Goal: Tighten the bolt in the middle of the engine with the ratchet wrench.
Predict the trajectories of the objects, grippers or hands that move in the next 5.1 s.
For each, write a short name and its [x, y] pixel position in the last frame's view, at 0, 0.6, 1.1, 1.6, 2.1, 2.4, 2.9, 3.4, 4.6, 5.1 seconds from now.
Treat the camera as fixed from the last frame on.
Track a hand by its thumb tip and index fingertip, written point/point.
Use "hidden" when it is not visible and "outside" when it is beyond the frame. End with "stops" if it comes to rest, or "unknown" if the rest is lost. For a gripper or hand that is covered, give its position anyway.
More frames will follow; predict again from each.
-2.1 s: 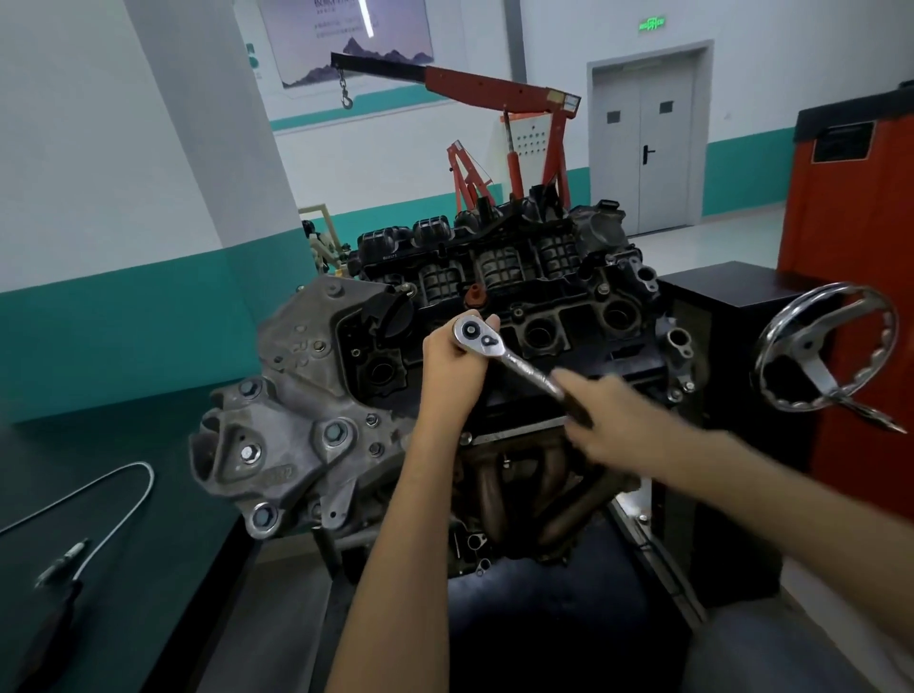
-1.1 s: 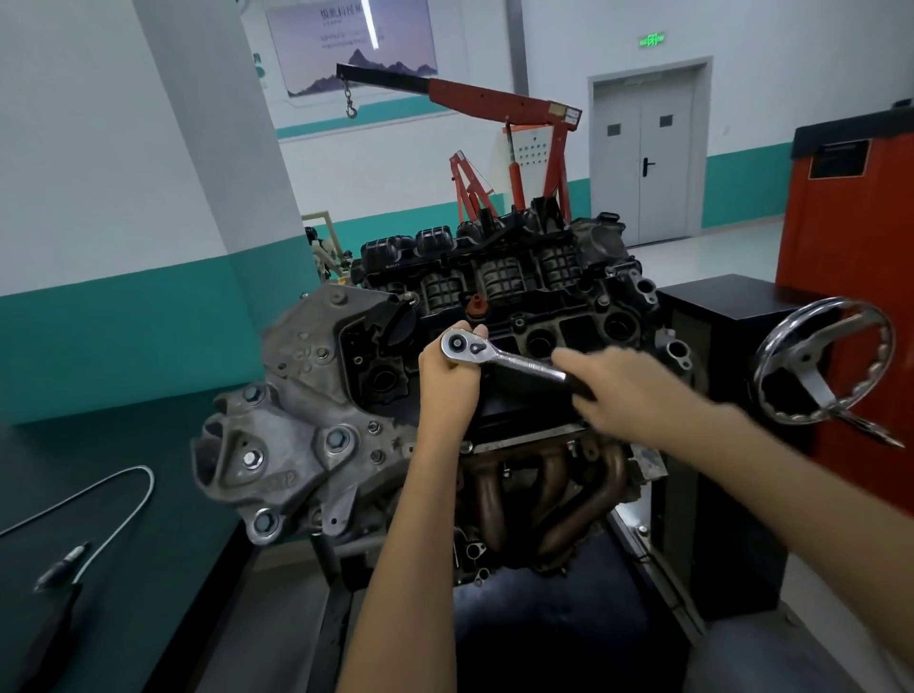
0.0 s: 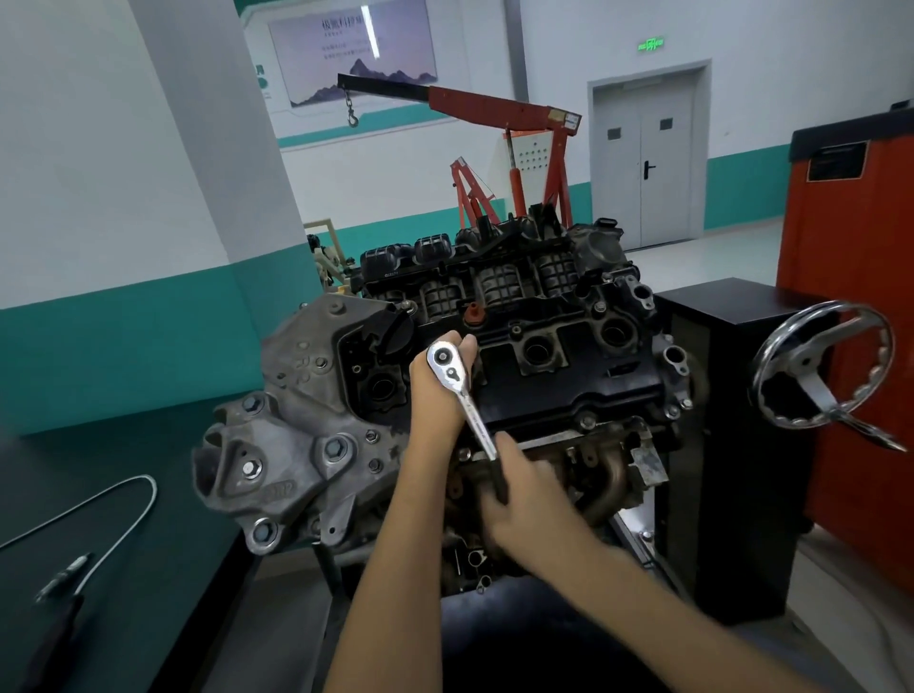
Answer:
chrome ratchet wrench with black grip: [471, 414] [478, 418] [515, 360] [492, 411] [490, 419] [505, 409] [474, 420] [520, 375] [507, 405] [469, 422]
left hand: [475, 338]/[455, 367] [477, 334]/[462, 362] [475, 346]/[462, 370] [478, 339]/[464, 371] [478, 341]/[465, 367] [486, 343]/[479, 370] [477, 342]/[464, 381] [489, 343]/[466, 377] [485, 339]/[459, 371] [477, 330]/[460, 366]
right hand: [485, 486]/[479, 452] [475, 490]/[479, 474] [572, 369]/[553, 350] [515, 480]/[506, 455] [497, 489]/[498, 467] [529, 475]/[511, 440] [474, 496]/[474, 476] [573, 404]/[555, 386] [543, 463]/[525, 427] [461, 498]/[459, 476]

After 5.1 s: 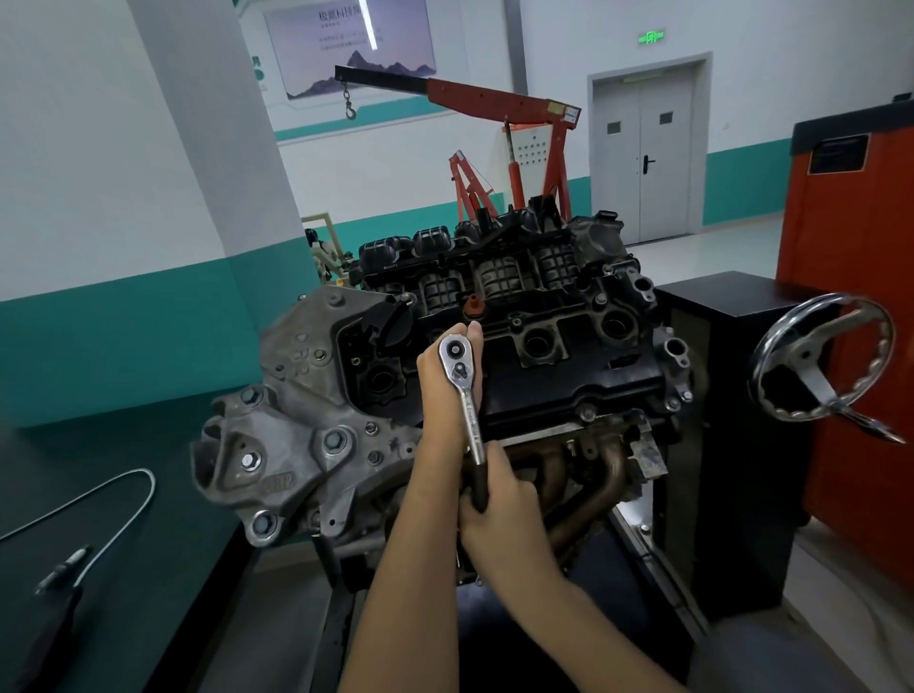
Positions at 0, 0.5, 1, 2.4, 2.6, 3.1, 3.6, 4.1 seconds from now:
chrome ratchet wrench with black grip: [470, 414] [523, 357] [499, 404] [479, 405] [521, 364] [468, 410] [507, 391] [523, 359]
right hand: [461, 490]/[460, 467] [575, 370]/[562, 352] [523, 469]/[514, 443] [486, 481]/[478, 466] [574, 398]/[552, 380] [462, 482]/[460, 456] [541, 443]/[538, 422] [579, 368]/[550, 345]

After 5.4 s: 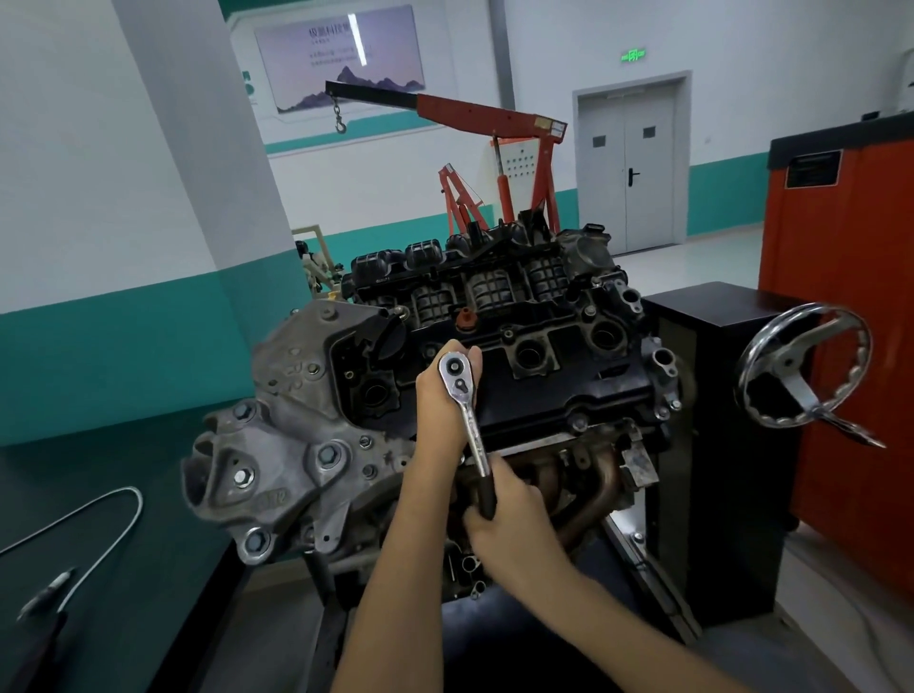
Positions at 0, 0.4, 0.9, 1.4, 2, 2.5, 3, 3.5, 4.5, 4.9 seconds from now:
chrome ratchet wrench with black grip: [473, 430] [511, 378] [495, 419] [476, 431] [507, 407] [515, 383] [467, 436] [505, 413] [474, 432] [516, 372]
right hand: [474, 507]/[467, 495] [566, 390]/[550, 373] [520, 481]/[503, 449] [477, 504]/[471, 479] [544, 455]/[536, 429] [566, 410]/[547, 384] [468, 507]/[463, 475] [538, 466]/[535, 436] [477, 496]/[477, 496] [549, 375]/[563, 378]

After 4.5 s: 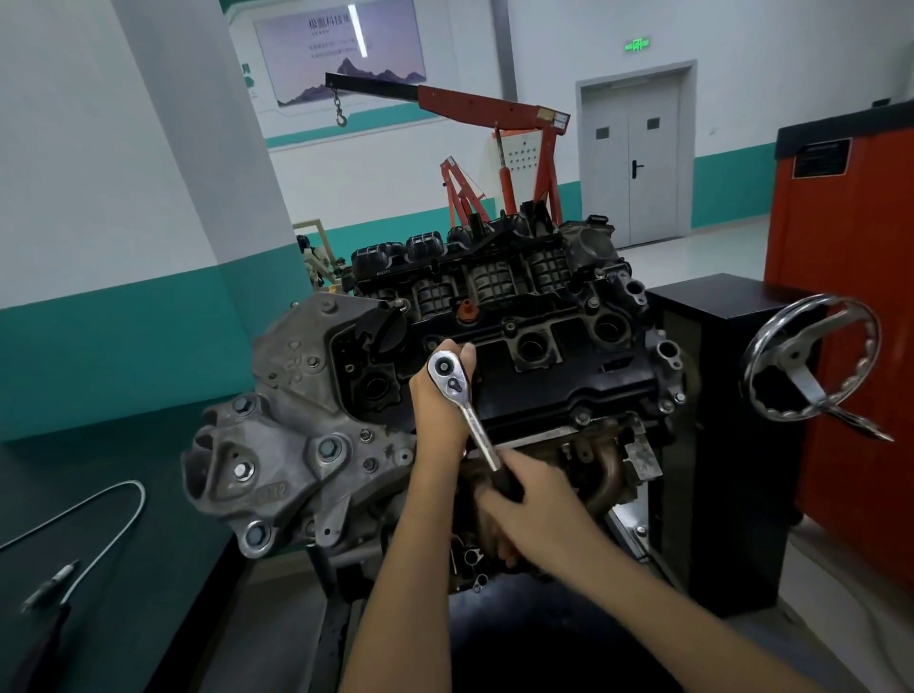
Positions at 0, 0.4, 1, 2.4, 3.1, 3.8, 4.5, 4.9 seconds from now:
chrome ratchet wrench with black grip: [476, 426] [518, 365] [520, 374] [516, 391] [499, 393] [503, 402] [487, 414] [495, 400]
left hand: [470, 346]/[455, 375] [494, 338]/[463, 380] [496, 353]/[460, 384] [488, 351]/[458, 376] [483, 346]/[467, 376] [485, 350]/[458, 382] [478, 351]/[458, 384] [474, 345]/[459, 380]
right hand: [478, 490]/[478, 490] [552, 368]/[565, 370] [550, 389]/[557, 389] [545, 425]/[547, 420] [532, 429]/[531, 427] [532, 447]/[533, 441] [507, 468]/[509, 463] [527, 440]/[534, 433]

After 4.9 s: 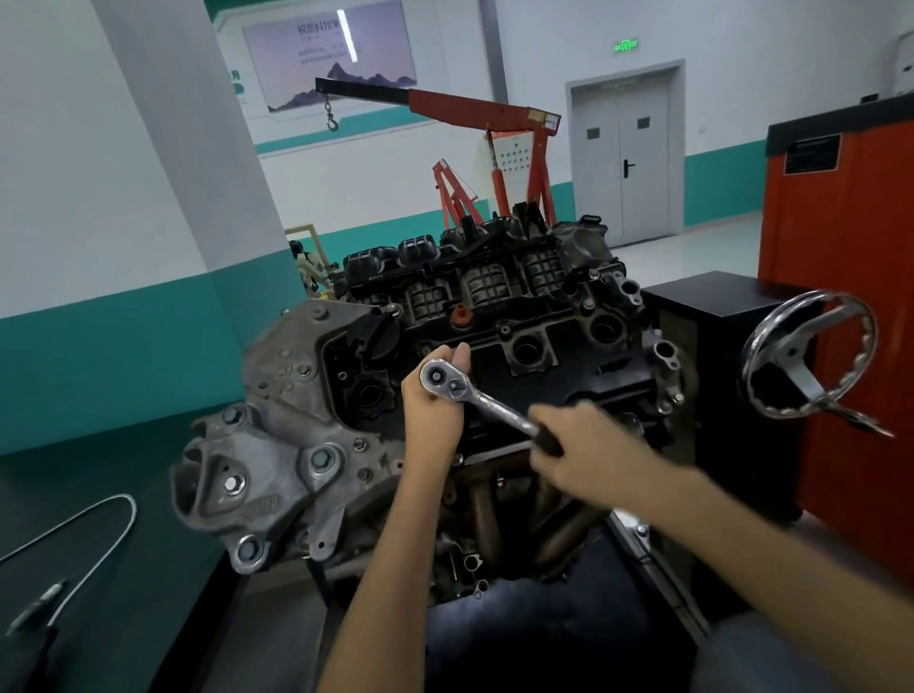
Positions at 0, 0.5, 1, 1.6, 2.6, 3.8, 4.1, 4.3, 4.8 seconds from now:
chrome ratchet wrench with black grip: [491, 406] [510, 379] [457, 436] [479, 441] [505, 409] [488, 440] [511, 399] stops
left hand: [468, 350]/[454, 386] [492, 346]/[460, 387] [460, 345]/[447, 388] [470, 339]/[459, 382] [484, 351]/[456, 387] [480, 337]/[470, 373] [486, 355]/[457, 392] [480, 342]/[461, 384] [483, 354]/[455, 388]
right hand: [525, 446]/[531, 439] [552, 396]/[549, 391] [469, 499]/[461, 488] [474, 507]/[468, 498] [538, 450]/[530, 440] [485, 519]/[479, 517] [552, 422]/[554, 417] [552, 430]/[563, 427] [548, 427]/[543, 419]

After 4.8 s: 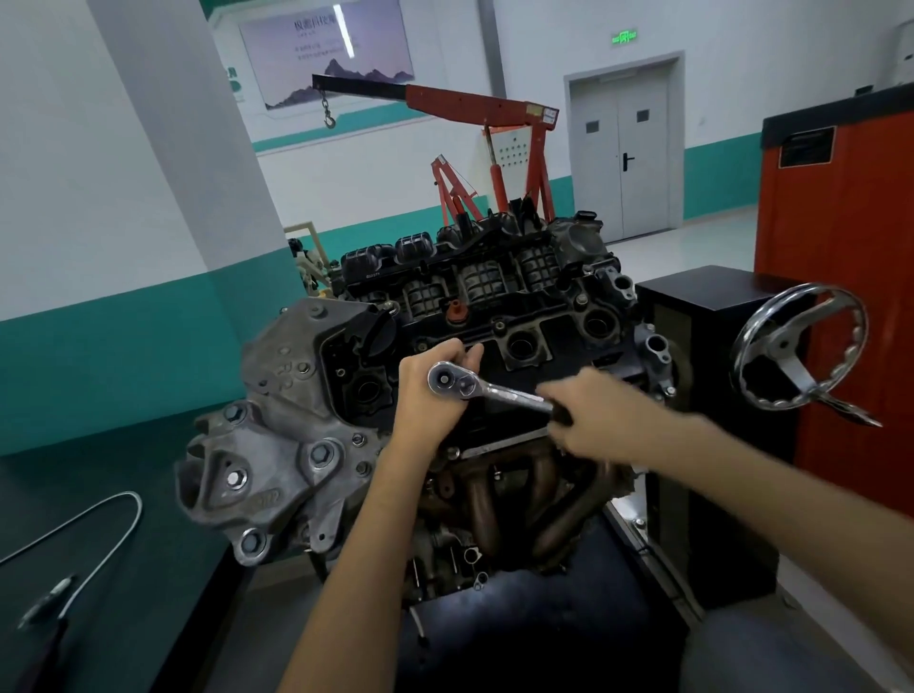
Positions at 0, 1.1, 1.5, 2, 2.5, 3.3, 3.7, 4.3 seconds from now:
chrome ratchet wrench with black grip: [503, 394] [478, 425] [510, 373] [476, 417] [477, 429] [467, 437] [526, 360] [502, 391]
left hand: [477, 349]/[450, 382] [466, 334]/[463, 362] [482, 346]/[451, 381] [467, 344]/[441, 378] [461, 328]/[457, 370] [464, 337]/[456, 379] [490, 347]/[466, 381] [477, 348]/[452, 384]
right hand: [541, 420]/[536, 412] [478, 507]/[474, 489] [547, 395]/[548, 389] [495, 479]/[493, 471] [482, 511]/[479, 498] [456, 524]/[446, 503] [570, 360]/[582, 360] [535, 423]/[541, 418]

